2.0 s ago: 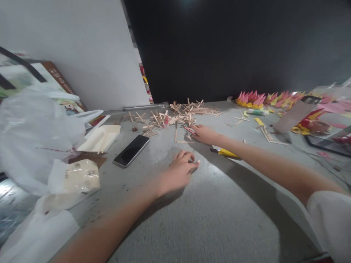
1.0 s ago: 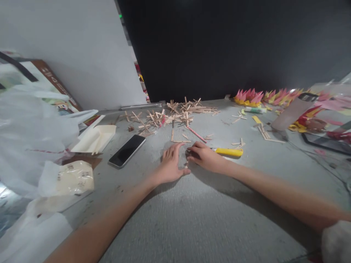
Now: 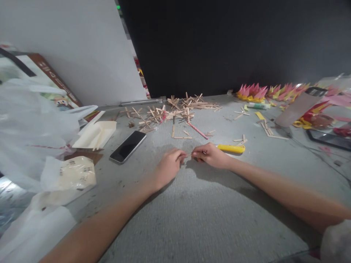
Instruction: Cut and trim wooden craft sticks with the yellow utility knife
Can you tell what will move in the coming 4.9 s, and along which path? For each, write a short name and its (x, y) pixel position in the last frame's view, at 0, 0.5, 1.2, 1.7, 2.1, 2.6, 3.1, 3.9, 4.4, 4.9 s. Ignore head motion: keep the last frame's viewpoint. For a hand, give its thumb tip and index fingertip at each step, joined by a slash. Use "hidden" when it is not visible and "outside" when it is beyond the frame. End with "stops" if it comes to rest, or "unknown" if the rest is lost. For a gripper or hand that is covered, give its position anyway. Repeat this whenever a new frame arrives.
short wooden craft stick: (188, 156) (189, 150) (193, 152) (191, 161) (196, 161) (192, 156) (193, 155) (181, 152) (181, 152) (181, 148)
left hand: (183, 156)/(186, 160) (182, 152)/(183, 158) (188, 156)/(189, 158) (186, 161)/(190, 162) (188, 164)/(193, 164) (189, 164)/(194, 163) (189, 164)/(193, 163) (179, 144)/(180, 149) (179, 146)/(177, 153) (181, 157)/(186, 158)
right hand: (192, 155)/(195, 162) (195, 145)/(200, 153) (205, 145)/(208, 149) (199, 159)/(207, 166) (174, 136)/(178, 140) (154, 130)/(155, 129) (154, 132)/(156, 130) (187, 154)/(193, 159) (188, 153)/(192, 159) (191, 149)/(201, 156)

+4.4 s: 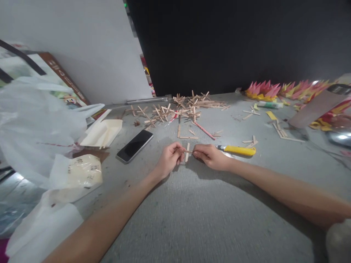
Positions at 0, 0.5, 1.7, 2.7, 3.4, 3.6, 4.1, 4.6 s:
pink pencil: (204, 131) (204, 131) (203, 129) (217, 144) (212, 156) stops
short wooden craft stick: (188, 152) (188, 148) (195, 159) stops
left hand: (186, 147)/(183, 154) (187, 157)/(192, 158) (198, 167)/(198, 153) (198, 168)/(197, 153) stops
right hand: (195, 154)/(199, 160) (197, 149)/(208, 157) (207, 135)/(200, 133) (209, 142)/(206, 142) (199, 160)/(203, 161) stops

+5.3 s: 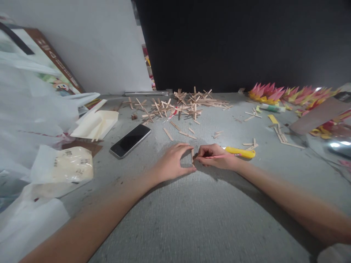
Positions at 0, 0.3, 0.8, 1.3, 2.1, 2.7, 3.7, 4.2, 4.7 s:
pink pencil: (211, 156) (211, 156) (212, 158) (212, 158) (212, 158) (224, 156) (215, 159) stops
left hand: (196, 170)/(195, 149) (195, 170)/(195, 149) (196, 170)/(195, 149) (195, 169)/(195, 149) (196, 170)/(196, 150) (192, 159)/(194, 160) (192, 159)/(191, 163) stops
right hand: (197, 160)/(202, 161) (197, 161)/(202, 161) (197, 161)/(202, 162) (198, 162)/(202, 162) (197, 161)/(202, 162) (202, 152)/(204, 154) (198, 161)/(203, 162) stops

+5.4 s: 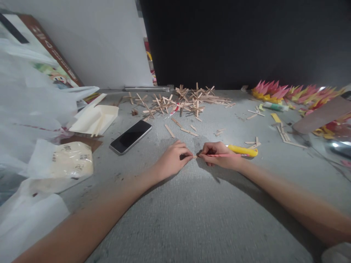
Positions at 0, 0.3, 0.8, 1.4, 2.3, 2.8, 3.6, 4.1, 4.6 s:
pink pencil: (217, 155) (217, 155) (217, 156) (226, 153) (220, 153) (219, 154) stops
left hand: (193, 157)/(192, 160) (193, 157)/(192, 160) (193, 157)/(192, 160) (190, 155)/(194, 157) (197, 164)/(196, 166) (197, 165)/(193, 146) (197, 162)/(194, 147) stops
right hand: (200, 159)/(205, 159) (200, 159)/(205, 159) (200, 159)/(206, 158) (205, 149)/(209, 151) (203, 156)/(208, 157) (201, 156)/(205, 157) stops

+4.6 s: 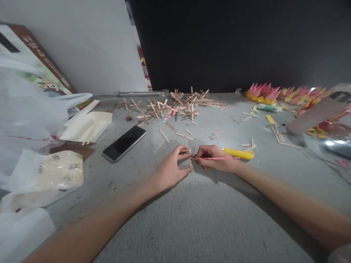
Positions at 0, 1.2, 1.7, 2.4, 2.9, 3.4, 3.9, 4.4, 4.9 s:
pink pencil: (213, 159) (212, 160) (212, 159) (212, 159) (212, 160) (211, 160) (214, 157) (221, 156) (219, 160)
left hand: (192, 167)/(189, 152) (193, 167)/(190, 152) (193, 167)/(190, 152) (192, 167)/(189, 152) (192, 168)/(189, 153) (192, 168)/(190, 152) (193, 169)/(190, 152) (186, 161)/(188, 158) (187, 161)/(189, 164)
right hand: (196, 161)/(199, 162) (196, 163)/(200, 164) (196, 163)/(199, 163) (195, 161)/(200, 162) (196, 163)/(200, 164) (196, 163)/(200, 164) (198, 158)/(201, 159) (201, 151)/(204, 153) (200, 160)/(202, 160)

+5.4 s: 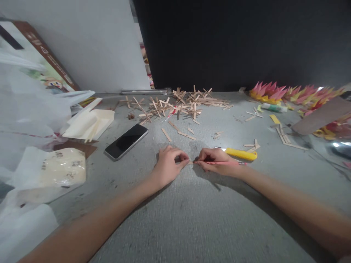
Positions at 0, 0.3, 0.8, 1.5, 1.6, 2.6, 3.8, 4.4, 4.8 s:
pink pencil: (219, 163) (219, 163) (219, 163) (219, 164) (219, 163) (225, 154) stops
short wooden craft stick: (192, 162) (192, 163) (191, 162) (192, 163) (192, 162) (200, 160) (195, 162) stops
left hand: (189, 160)/(188, 162) (188, 161)/(188, 162) (188, 161)/(188, 162) (188, 161)/(187, 162) (188, 161)/(188, 162) (187, 161)/(196, 143) (184, 156)/(172, 169) (183, 158)/(174, 171) (178, 168)/(176, 176)
right hand: (197, 164)/(203, 165) (196, 165)/(203, 165) (196, 166)/(203, 165) (197, 165)/(202, 165) (197, 164)/(202, 165) (203, 148)/(208, 152) stops

